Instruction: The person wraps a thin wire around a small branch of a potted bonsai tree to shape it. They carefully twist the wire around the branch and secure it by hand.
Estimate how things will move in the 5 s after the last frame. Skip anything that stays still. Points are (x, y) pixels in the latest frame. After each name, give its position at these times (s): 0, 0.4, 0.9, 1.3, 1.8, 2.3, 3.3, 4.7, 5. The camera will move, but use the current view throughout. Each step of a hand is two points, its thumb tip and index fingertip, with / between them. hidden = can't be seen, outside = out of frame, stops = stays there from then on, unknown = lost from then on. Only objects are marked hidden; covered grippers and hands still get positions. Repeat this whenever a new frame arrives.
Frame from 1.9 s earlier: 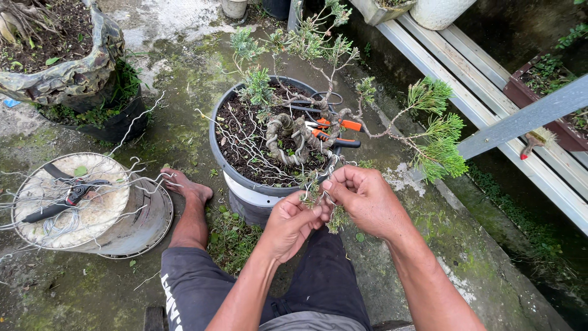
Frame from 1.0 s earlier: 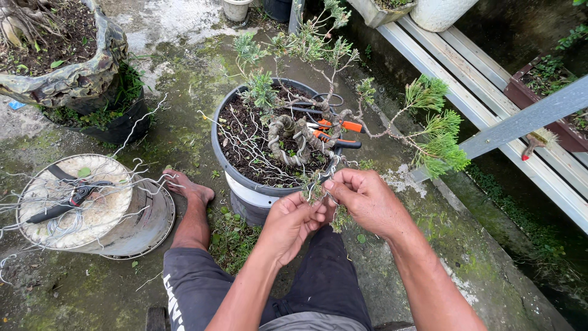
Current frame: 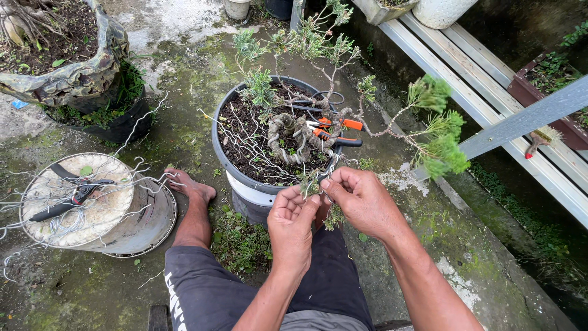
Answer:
left hand: (317, 197)/(306, 188) (315, 193)/(309, 185) (318, 197)/(310, 191) (312, 196)/(297, 187) (315, 196)/(297, 185) (324, 198)/(315, 187) (314, 199)/(301, 199) (313, 197)/(310, 197) (311, 197)/(310, 199)

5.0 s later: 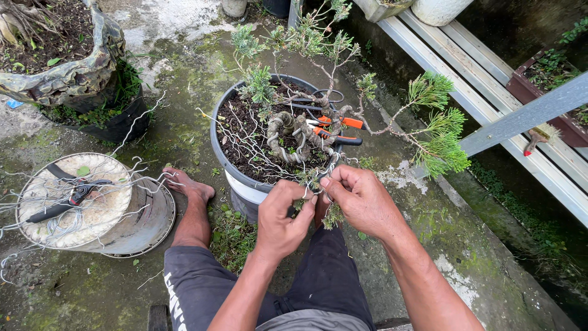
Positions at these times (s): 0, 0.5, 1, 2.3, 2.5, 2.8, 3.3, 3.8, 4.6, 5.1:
left hand: (312, 197)/(311, 199) (307, 196)/(309, 193) (313, 200)/(316, 191) (311, 206)/(312, 199) (306, 210)/(316, 200) (303, 194)/(315, 198) (312, 196)/(317, 196) (315, 196)/(313, 193) (311, 197)/(306, 203) (303, 188)/(306, 189)

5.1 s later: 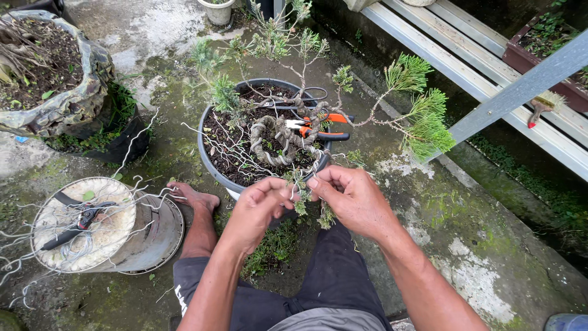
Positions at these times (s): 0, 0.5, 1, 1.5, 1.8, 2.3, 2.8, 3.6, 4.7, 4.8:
thin silver wire: (300, 185) (295, 180) (297, 182) (292, 183) (286, 169) (290, 167) (294, 173) (293, 174) (297, 172) (298, 173)
left hand: (290, 189)/(294, 190) (291, 175)/(295, 174) (293, 199)/(291, 195) (286, 188)/(285, 189) (275, 167)/(276, 163) (284, 162)/(275, 147) (288, 179)/(287, 165) (284, 180)/(290, 178) (289, 174)/(290, 174) (286, 174)/(288, 173)
right hand: (312, 182)/(310, 196) (311, 167)/(300, 161) (305, 172)/(300, 172) (303, 169)/(302, 173) (300, 171)/(302, 174) (300, 173)/(304, 177) (299, 171)/(303, 175) (301, 168)/(298, 171) (304, 168)/(293, 166) (314, 161)/(305, 160)

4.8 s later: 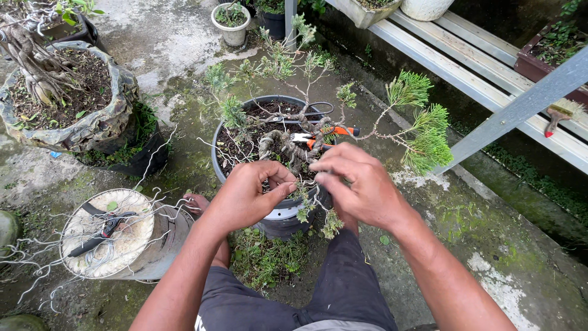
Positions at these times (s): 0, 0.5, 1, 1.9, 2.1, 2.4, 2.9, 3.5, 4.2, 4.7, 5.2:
thin silver wire: (303, 186) (305, 185) (304, 185) (315, 192) (313, 192) (317, 192) (319, 194) (316, 195) (317, 199) stops
left hand: (292, 187)/(294, 185) (298, 186)/(300, 184) (297, 184)/(296, 184) (314, 187)/(313, 189) (311, 185)/(311, 188) (310, 187)/(309, 191) (319, 194)/(319, 190) (302, 181)/(304, 179) (318, 223)/(309, 206) (320, 219)/(317, 210) (311, 220)/(317, 210)
right hand: (317, 174)/(309, 173) (312, 185)/(311, 180) (312, 180)/(311, 180) (321, 194)/(314, 196) (316, 189)/(305, 196) (322, 192)/(313, 196) (323, 193)/(314, 198) (334, 200)/(319, 205) (326, 193)/(315, 194) (327, 194)/(319, 198) (326, 194)/(320, 197)

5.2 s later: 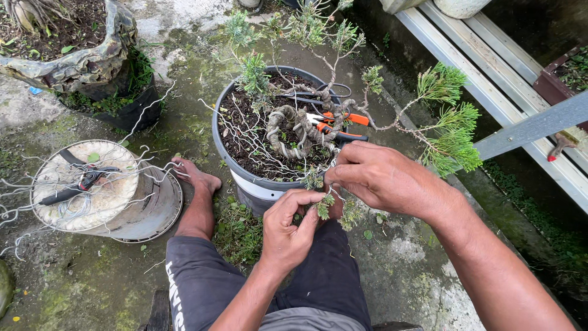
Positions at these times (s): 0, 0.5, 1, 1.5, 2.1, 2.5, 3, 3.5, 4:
thin silver wire: (327, 187) (327, 181) (328, 175) (325, 176) (327, 181) (327, 182) (334, 180) (329, 179) (328, 174)
left hand: (314, 207)/(323, 197) (324, 202)/(327, 189) (327, 190)/(329, 194) (328, 191)/(328, 191) (314, 185)/(326, 184) (323, 185)/(325, 184) (303, 156)/(310, 165) (324, 165)/(318, 173) (328, 152)/(320, 168)
right hand: (337, 181)/(329, 184) (340, 176)/(334, 178) (338, 167)/(327, 160) (331, 171)/(325, 159) (373, 177)/(374, 171) (351, 194)/(358, 187) (354, 190)/(353, 184) (343, 195)/(340, 192) (343, 195)/(334, 187)

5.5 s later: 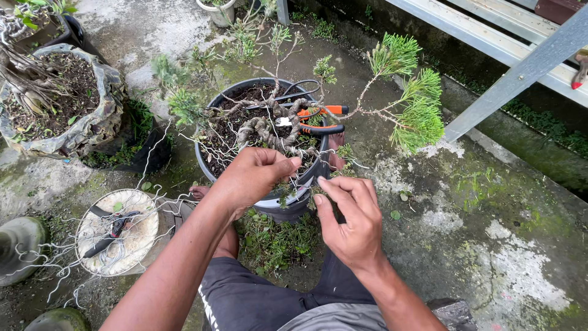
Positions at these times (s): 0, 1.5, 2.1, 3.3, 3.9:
left hand: (296, 164)/(294, 178) (299, 163)/(298, 176) (284, 192)/(291, 192) (292, 189)/(293, 190) (289, 192)/(292, 192)
right hand: (321, 193)/(316, 182) (328, 180)/(321, 184) (299, 181)/(303, 180) (297, 184)/(306, 187) (299, 177)/(296, 183)

